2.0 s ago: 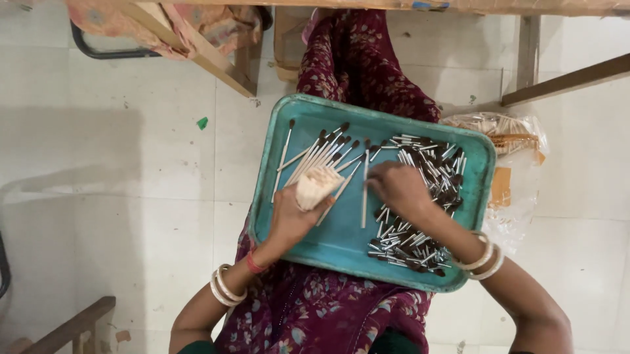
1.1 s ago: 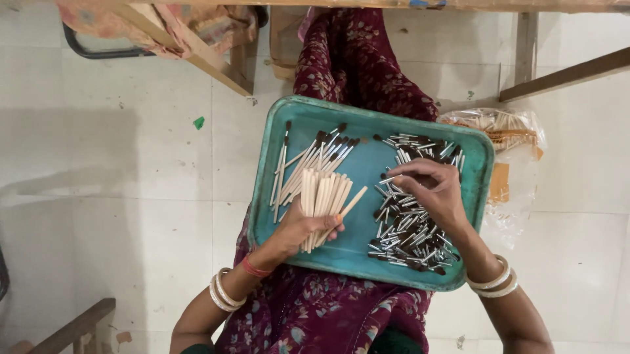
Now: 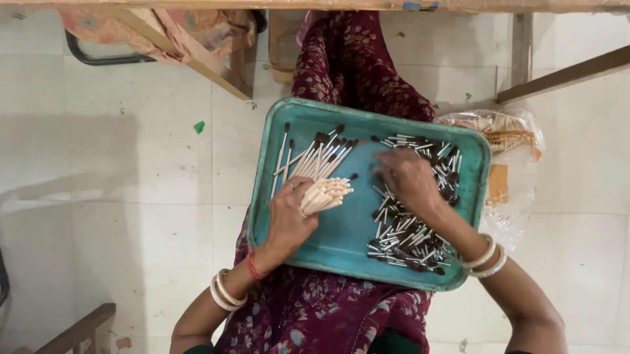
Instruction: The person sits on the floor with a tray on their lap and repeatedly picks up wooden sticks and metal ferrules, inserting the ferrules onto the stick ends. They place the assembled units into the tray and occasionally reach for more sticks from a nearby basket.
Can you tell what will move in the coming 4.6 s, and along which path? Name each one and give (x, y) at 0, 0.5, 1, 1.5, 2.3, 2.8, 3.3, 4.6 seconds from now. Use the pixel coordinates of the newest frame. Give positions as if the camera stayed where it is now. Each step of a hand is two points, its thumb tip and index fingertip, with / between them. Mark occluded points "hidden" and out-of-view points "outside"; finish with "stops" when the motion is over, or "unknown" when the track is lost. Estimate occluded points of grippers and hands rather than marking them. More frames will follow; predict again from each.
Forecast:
bundle of wooden sticks: (323, 196) (315, 196) (322, 207) (325, 209) (328, 199) (331, 223) (342, 186) (324, 201)
metal ferrule with dark bristles: hidden hidden (390, 177) (385, 185) (364, 185) hidden hidden hidden
left hand: (315, 203)/(321, 187) (336, 209)/(333, 198) (342, 221)/(341, 210) (342, 223)/(342, 215) (337, 208)/(336, 187) (346, 233)/(344, 212) (351, 205)/(348, 191) (332, 212)/(336, 194)
right hand: (376, 170)/(375, 160) (384, 161)/(389, 155) (395, 173)/(390, 170) (391, 180)/(388, 176) (377, 174)/(376, 165) (394, 178)/(397, 172) (395, 174)/(401, 172) (367, 195)/(365, 186)

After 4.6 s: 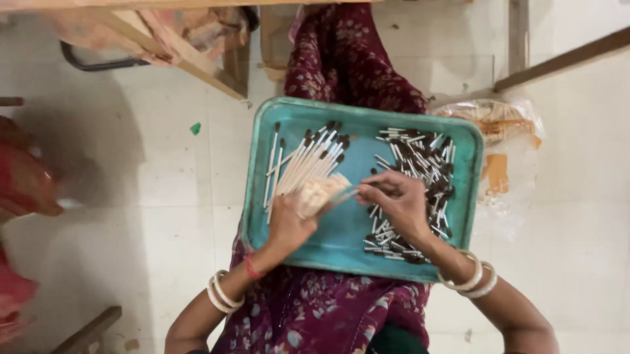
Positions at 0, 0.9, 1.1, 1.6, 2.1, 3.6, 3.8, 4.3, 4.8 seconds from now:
bundle of wooden sticks: (319, 196) (329, 194) (332, 196) (331, 199) (333, 203) (316, 187) (317, 188) (320, 191) (329, 197)
metal ferrule with dark bristles: hidden hidden hidden (414, 184) (396, 192) (359, 165) stops
left hand: (327, 206)/(331, 188) (343, 210)/(344, 199) (342, 212)/(346, 201) (350, 220)/(347, 210) (348, 224)/(348, 214) (335, 201)/(333, 196) (337, 202)/(334, 197) (339, 207)/(339, 199) (347, 216)/(346, 210)
right hand: (363, 188)/(360, 180) (419, 187)/(407, 180) (412, 190)/(399, 179) (411, 186)/(410, 177) (393, 189)/(390, 186) (390, 168)/(391, 161) (379, 180)/(383, 170) (396, 185)/(394, 173) (400, 178)/(398, 171)

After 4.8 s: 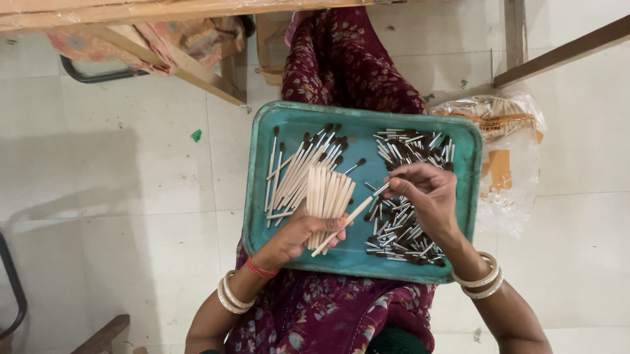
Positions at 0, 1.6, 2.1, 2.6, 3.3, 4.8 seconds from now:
bundle of wooden sticks: (327, 202) (316, 219) hidden hidden (310, 188) (302, 200)
metal ferrule with dark bristles: hidden hidden (413, 152) (418, 152) (378, 179) hidden
left hand: (344, 220)/(344, 215) (324, 238)/(325, 228) unknown
right hand: (395, 180)/(394, 173) (400, 184)/(395, 175) (417, 159)/(410, 157) (432, 148)/(424, 142) (379, 175)/(382, 173) (377, 179)/(368, 177)

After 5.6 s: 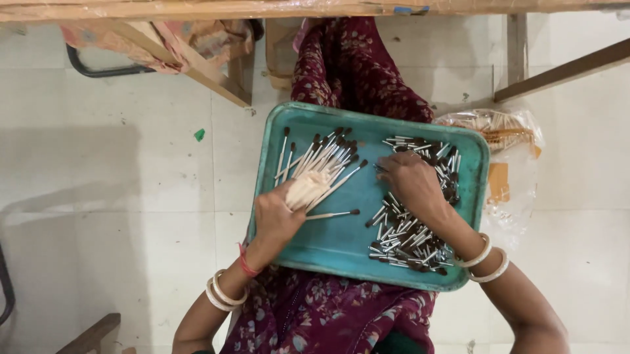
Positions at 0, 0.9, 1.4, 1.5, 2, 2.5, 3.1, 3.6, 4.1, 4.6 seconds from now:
bundle of wooden sticks: (306, 191) (325, 207) (329, 204) (333, 208) (315, 203) (324, 205) (303, 193) (333, 212) stops
metal ferrule with dark bristles: hidden (380, 194) (371, 198) (367, 199) (361, 186) stops
metal ferrule with dark bristles: hidden hidden hidden hidden hidden hidden hidden (400, 193) (383, 200) (381, 200)
left hand: (308, 198)/(307, 183) (341, 224)/(340, 226) (341, 224)/(338, 222) (339, 222)/(338, 209) (324, 215)/(330, 204) (331, 220)/(334, 208) (319, 204)/(326, 196) (343, 233)/(341, 224) (342, 224)/(340, 224) (340, 224)/(339, 216)
right hand: (381, 176)/(382, 158) (391, 188)/(382, 183) (385, 193)/(376, 190) (382, 192)/(373, 191) (391, 185)/(372, 174) (382, 196)/(367, 182) (387, 218)/(375, 211) (399, 198)/(399, 189) (397, 197)/(385, 191) (396, 197)/(386, 192)

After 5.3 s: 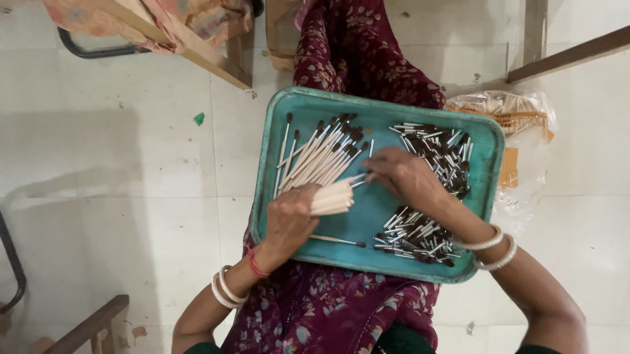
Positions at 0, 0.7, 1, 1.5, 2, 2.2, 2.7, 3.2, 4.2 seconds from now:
bundle of wooden sticks: (330, 199) (314, 189) (321, 191) (339, 206) (328, 211) (339, 219) (334, 209) (340, 215) (338, 208)
metal ferrule with dark bristles: hidden (387, 170) (385, 175) (367, 178) hidden hidden hidden hidden hidden
metal ferrule with dark bristles: hidden hidden hidden hidden hidden hidden (396, 193) (378, 201) hidden
left hand: (313, 207)/(319, 190) (334, 202)/(339, 200) (339, 206)/(344, 202) (326, 215)/(337, 194) (335, 226)/(345, 209) (347, 236)/(353, 224) (350, 226)/(352, 224) (337, 224)/(343, 207) (353, 223)/(355, 222)
right hand: (377, 179)/(366, 168) (397, 159)/(395, 151) (397, 167)/(398, 160) (388, 167)/(386, 159) (426, 180)/(411, 168) (428, 183)/(413, 177) (418, 195)/(406, 184) (396, 190)/(387, 191) (405, 190)/(402, 181)

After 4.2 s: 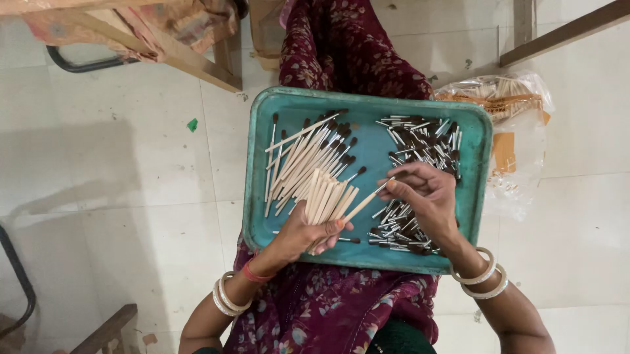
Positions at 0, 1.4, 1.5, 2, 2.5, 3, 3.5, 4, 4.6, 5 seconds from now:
metal ferrule with dark bristles: hidden hidden (406, 170) (388, 185) (392, 193) (389, 187) (388, 187) (387, 186) hidden hidden
left hand: (342, 219)/(345, 218) (339, 219)/(343, 213) (341, 219)/(347, 219) (346, 222)/(349, 219) (344, 223)/(345, 227) (343, 216)/(344, 222) (341, 217)/(343, 212) (343, 214)/(344, 217) (318, 214)/(322, 198) (339, 216)/(342, 227)
right hand: (394, 183)/(390, 173) (404, 178)/(405, 169) (408, 176)/(410, 168) (398, 183)/(396, 173) (401, 189)/(397, 181) (399, 186)/(397, 175) (400, 184)/(397, 174) (401, 181)/(398, 172) (379, 178)/(378, 158) (387, 174)/(388, 170)

